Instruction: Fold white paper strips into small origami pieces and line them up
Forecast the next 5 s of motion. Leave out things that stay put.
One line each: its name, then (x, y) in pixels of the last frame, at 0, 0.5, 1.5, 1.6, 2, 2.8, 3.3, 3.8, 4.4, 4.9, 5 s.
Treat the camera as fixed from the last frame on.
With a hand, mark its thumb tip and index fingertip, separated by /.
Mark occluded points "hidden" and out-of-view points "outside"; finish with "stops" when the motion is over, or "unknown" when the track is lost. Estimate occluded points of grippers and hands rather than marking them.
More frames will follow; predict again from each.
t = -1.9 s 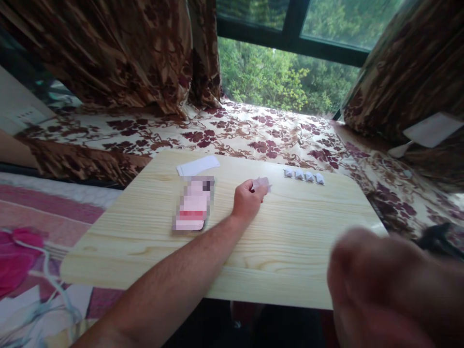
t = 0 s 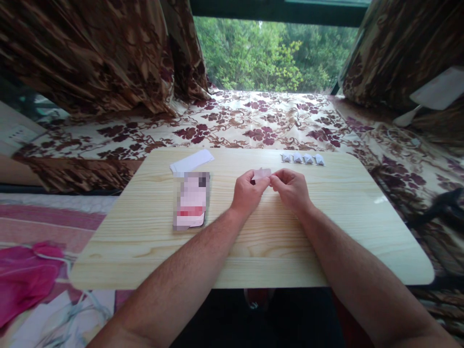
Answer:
left hand: (269, 179)/(266, 182) (270, 176)/(266, 179) (270, 175)/(267, 182) (270, 175)/(266, 183) (269, 175)/(265, 183) (270, 176)/(268, 182) (271, 175)/(268, 181) (270, 179)/(265, 175) (269, 175)/(258, 174) (268, 178)/(267, 183) (267, 178)/(267, 184)

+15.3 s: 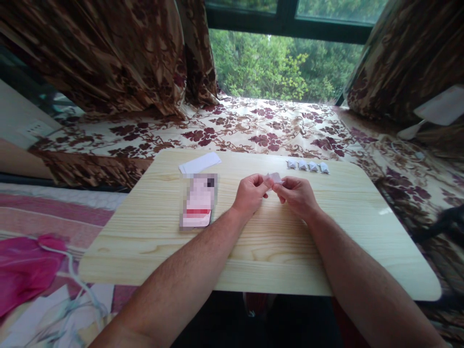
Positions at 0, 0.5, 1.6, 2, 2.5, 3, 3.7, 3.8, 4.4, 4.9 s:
left hand: (277, 180)/(269, 188) (270, 172)/(269, 176) (274, 179)/(268, 168) (275, 182)/(271, 179) (278, 181)/(272, 178) (279, 181)/(271, 178) (275, 181)/(274, 179) stops
right hand: (272, 185)/(279, 194) (289, 171)/(287, 187) (276, 184)/(278, 187) (279, 180)/(281, 176) (280, 182)/(281, 182) (282, 180)/(283, 180) (281, 181)/(283, 182) (281, 181)/(283, 182) (280, 182)/(282, 183) (280, 184)/(281, 183)

